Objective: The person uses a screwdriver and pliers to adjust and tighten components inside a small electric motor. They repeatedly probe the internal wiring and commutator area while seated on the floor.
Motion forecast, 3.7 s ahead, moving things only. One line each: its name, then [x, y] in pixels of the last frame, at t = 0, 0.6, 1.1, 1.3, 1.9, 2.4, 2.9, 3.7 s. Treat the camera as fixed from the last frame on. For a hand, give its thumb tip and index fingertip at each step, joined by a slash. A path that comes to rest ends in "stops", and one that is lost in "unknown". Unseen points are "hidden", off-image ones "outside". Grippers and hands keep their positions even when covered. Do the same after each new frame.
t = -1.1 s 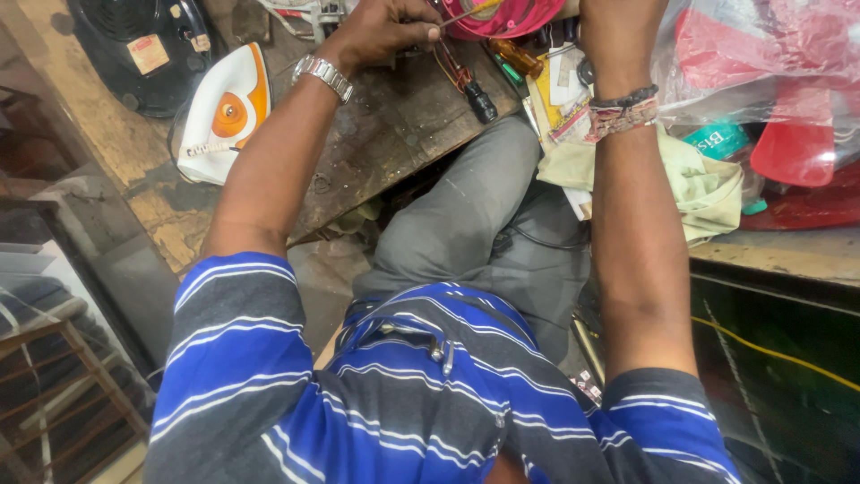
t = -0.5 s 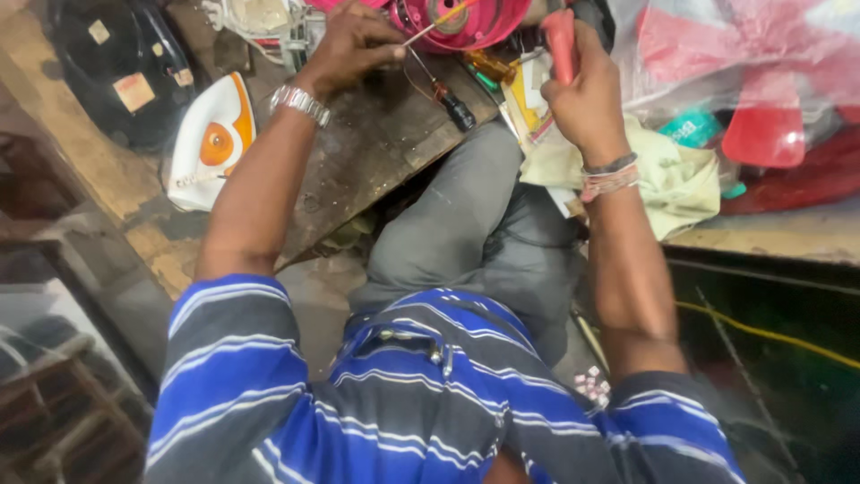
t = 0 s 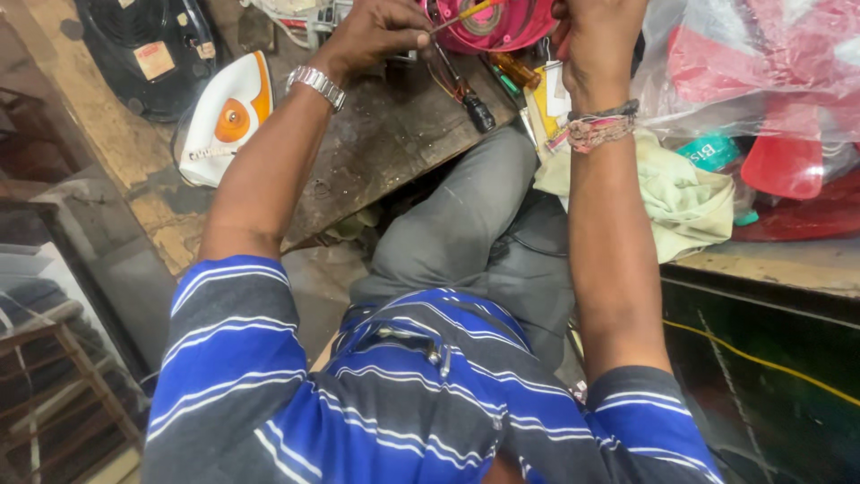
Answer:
red-handled pliers: [563, 40] [601, 12] [602, 23] [604, 27] [588, 111] [594, 119] [586, 122] [586, 122]
red and yellow screwdriver: [481, 8] [495, 25] [509, 34] [510, 44] [505, 72] [504, 90] [498, 145] [591, 90]
small metal electric motor: hidden hidden hidden hidden hidden [401, 62] [403, 42] hidden
left hand: [425, 42]/[429, 39] [425, 55]/[433, 50] [426, 59]/[434, 53] [426, 60]/[431, 55] [426, 53]/[432, 42] [424, 61]/[431, 51] [421, 52]/[429, 28] unknown
right hand: outside outside [566, 14]/outside [569, 29]/[604, 3] [569, 118]/[606, 73] [580, 135]/[617, 95] [514, 180]/[512, 146] [473, 127]/[474, 89]

